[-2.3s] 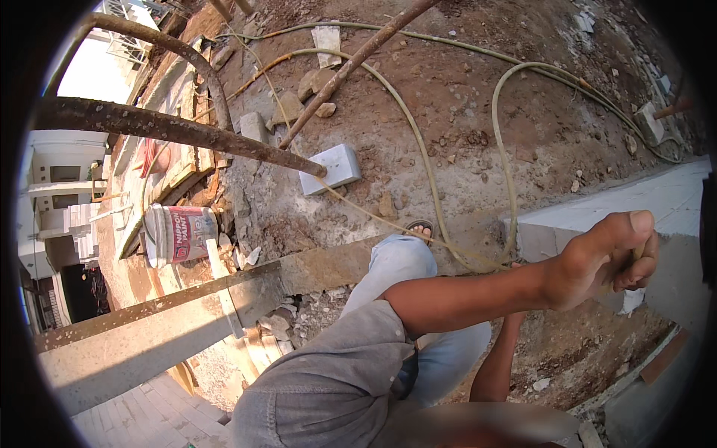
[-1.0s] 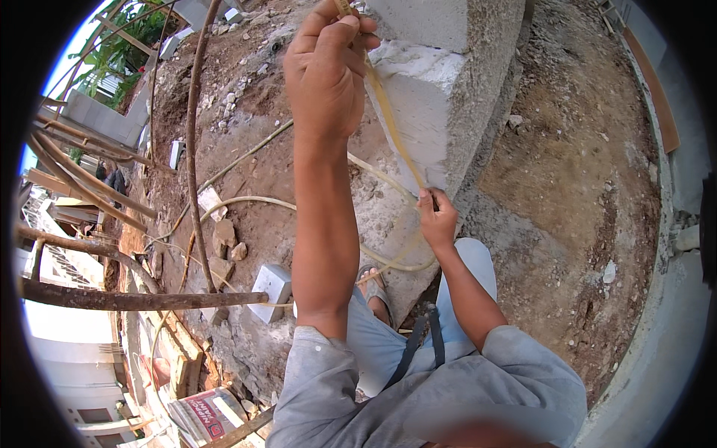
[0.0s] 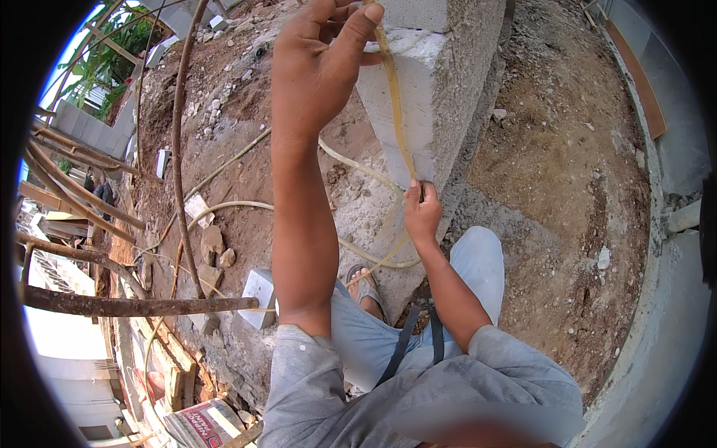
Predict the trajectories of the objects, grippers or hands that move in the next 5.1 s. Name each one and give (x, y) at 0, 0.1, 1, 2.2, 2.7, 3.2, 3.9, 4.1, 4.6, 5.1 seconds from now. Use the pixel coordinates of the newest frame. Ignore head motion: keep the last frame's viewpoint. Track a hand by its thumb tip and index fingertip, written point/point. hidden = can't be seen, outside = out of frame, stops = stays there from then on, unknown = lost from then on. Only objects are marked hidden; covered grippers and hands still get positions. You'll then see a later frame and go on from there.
left hand: (371, 4)/outside (384, 11)/outside (359, 88)/(334, 22) (372, 92)/(346, 50) (373, 84)/(372, 69) (375, 75)/(373, 65) (374, 54)/(366, 53) (378, 52)/(373, 51) (389, 54)/(384, 49) (368, 41)/(366, 39)

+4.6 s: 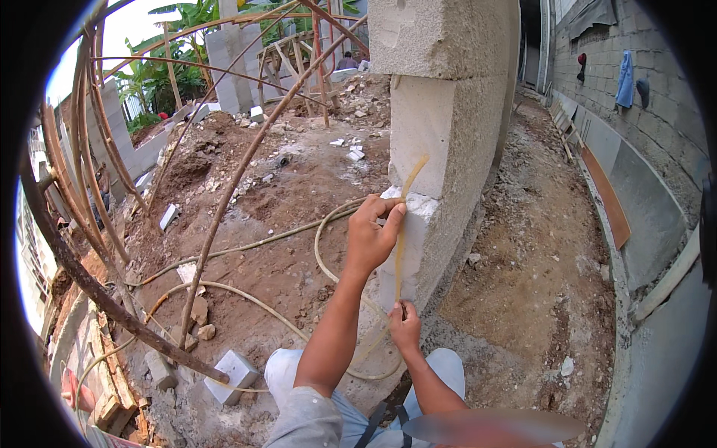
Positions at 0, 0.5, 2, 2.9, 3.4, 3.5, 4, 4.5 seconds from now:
thin translucent yellow tube: (399, 263) (393, 263) (419, 151) (383, 246) (389, 248) (390, 249) (391, 253) (391, 255)
long dark metal nail: hidden hidden (404, 245) (416, 122) (352, 142) (360, 149) (385, 143) (397, 138)
left hand: (402, 209)/(398, 204) (392, 198)/(389, 195) (408, 185)/(412, 173) (420, 183)/(419, 169) stops
right hand: (396, 305)/(397, 304) (393, 304)/(394, 304) (383, 247)/(398, 242) (413, 129)/(419, 120) (335, 130)/(365, 136) (344, 137)/(373, 147) (386, 155)/(389, 148) (399, 156)/(403, 145)

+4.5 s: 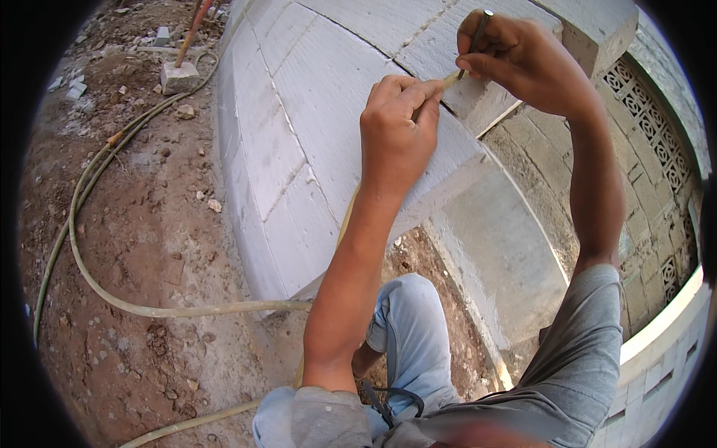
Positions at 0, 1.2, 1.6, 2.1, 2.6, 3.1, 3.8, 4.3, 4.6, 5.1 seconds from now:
long dark metal nail: (475, 41) (475, 42) (468, 35) (469, 39) (473, 40) (473, 43) (469, 47) (494, 65) (480, 51) (476, 55)
right hand: (459, 63)/(469, 52) (462, 63)/(465, 55) (457, 53)/(463, 50) (458, 58)/(467, 55) (460, 59)/(473, 58) (458, 62)/(463, 55) (460, 63)/(464, 56) (482, 74)/(482, 68) (467, 64)/(468, 57) (465, 67)/(466, 60)

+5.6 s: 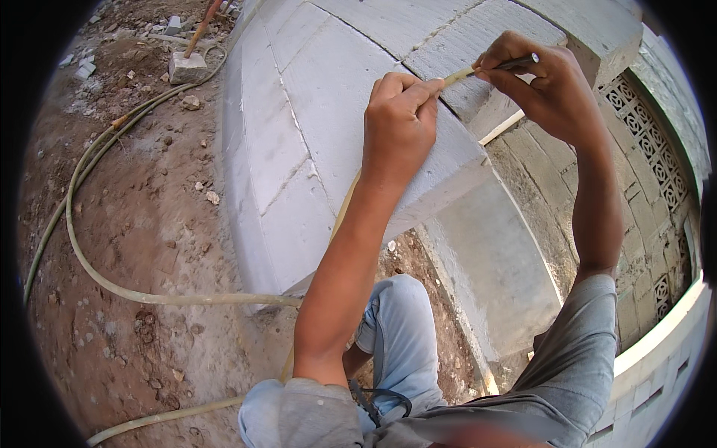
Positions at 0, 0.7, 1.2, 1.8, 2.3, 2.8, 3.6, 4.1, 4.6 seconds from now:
long dark metal nail: (510, 65) (498, 92) (491, 60) (486, 70) (544, 100) (485, 62) (490, 71) (535, 85) (494, 68)
right hand: (490, 74)/(492, 69) (486, 94)/(492, 91) (476, 73)/(478, 66) (473, 80)/(478, 73) (521, 99)/(527, 95) (470, 71)/(475, 67) (475, 81)/(484, 78) (520, 90)/(526, 89) (474, 77)/(482, 74)

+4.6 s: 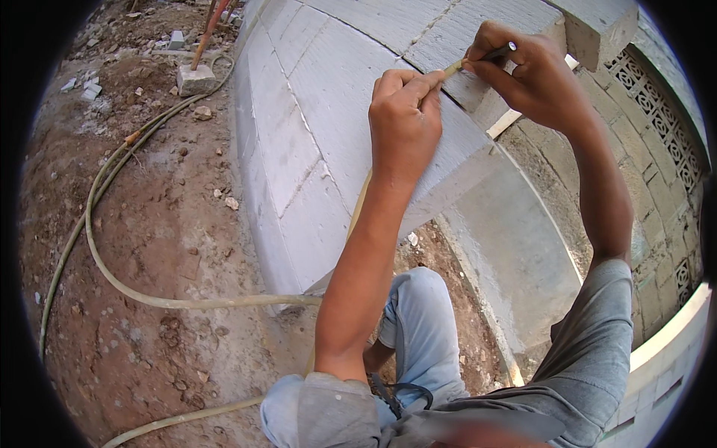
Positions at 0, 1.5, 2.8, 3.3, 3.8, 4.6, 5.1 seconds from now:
thin translucent yellow tube: (360, 202) (360, 202) (467, 60) (464, 60) (465, 27) (431, 276) (431, 257)
long dark metal nail: (493, 55) (484, 51) (582, 40) (503, 60) (539, 120) (573, 220) (551, 212)
left hand: (434, 85)/(437, 73) (432, 89)/(434, 75) (428, 89)/(432, 76) (420, 90)/(425, 76) (430, 81)/(419, 67) (569, 247)/(536, 193) (537, 219)/(519, 183)
right hand: (474, 66)/(482, 62) (466, 60)/(477, 52) (559, 34)/(552, 26) (511, 56)/(506, 40) outside (581, 223)/(549, 223) (547, 210)/(518, 209)

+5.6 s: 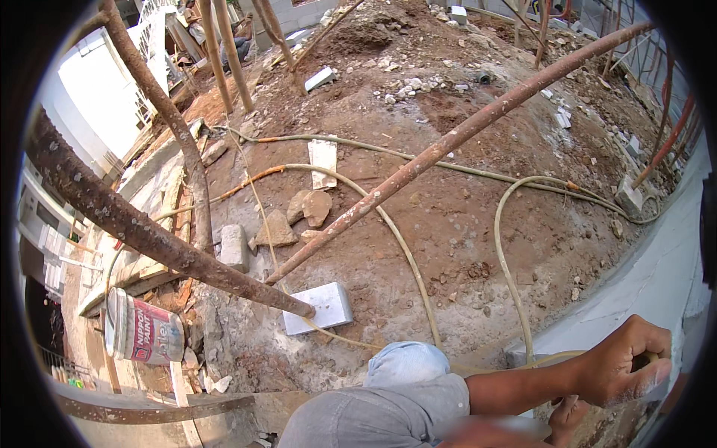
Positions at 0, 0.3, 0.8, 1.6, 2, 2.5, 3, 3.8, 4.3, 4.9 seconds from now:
thin translucent yellow tube: (358, 343) (401, 364) (427, 372) (427, 377) (421, 375) (383, 383) (438, 391) (343, 363) (372, 373) (385, 380)
left hand: (660, 372)/(644, 374) (652, 351)/(627, 355) (641, 369)/(619, 370) (635, 391)/(613, 390) (633, 394)/(614, 390) (642, 397)/(621, 394) (547, 389)/(524, 379) (488, 420)/(461, 416) outside/(488, 447) outside
right hand: (586, 371)/(574, 367) (497, 363)/(490, 363) (477, 384)/(473, 382) (485, 386)/(486, 383) (477, 387)/(477, 390) (467, 389)/(462, 392) (469, 392)/(464, 394) (455, 391)/(450, 396) (458, 390)/(453, 395) (462, 391)/(456, 395)

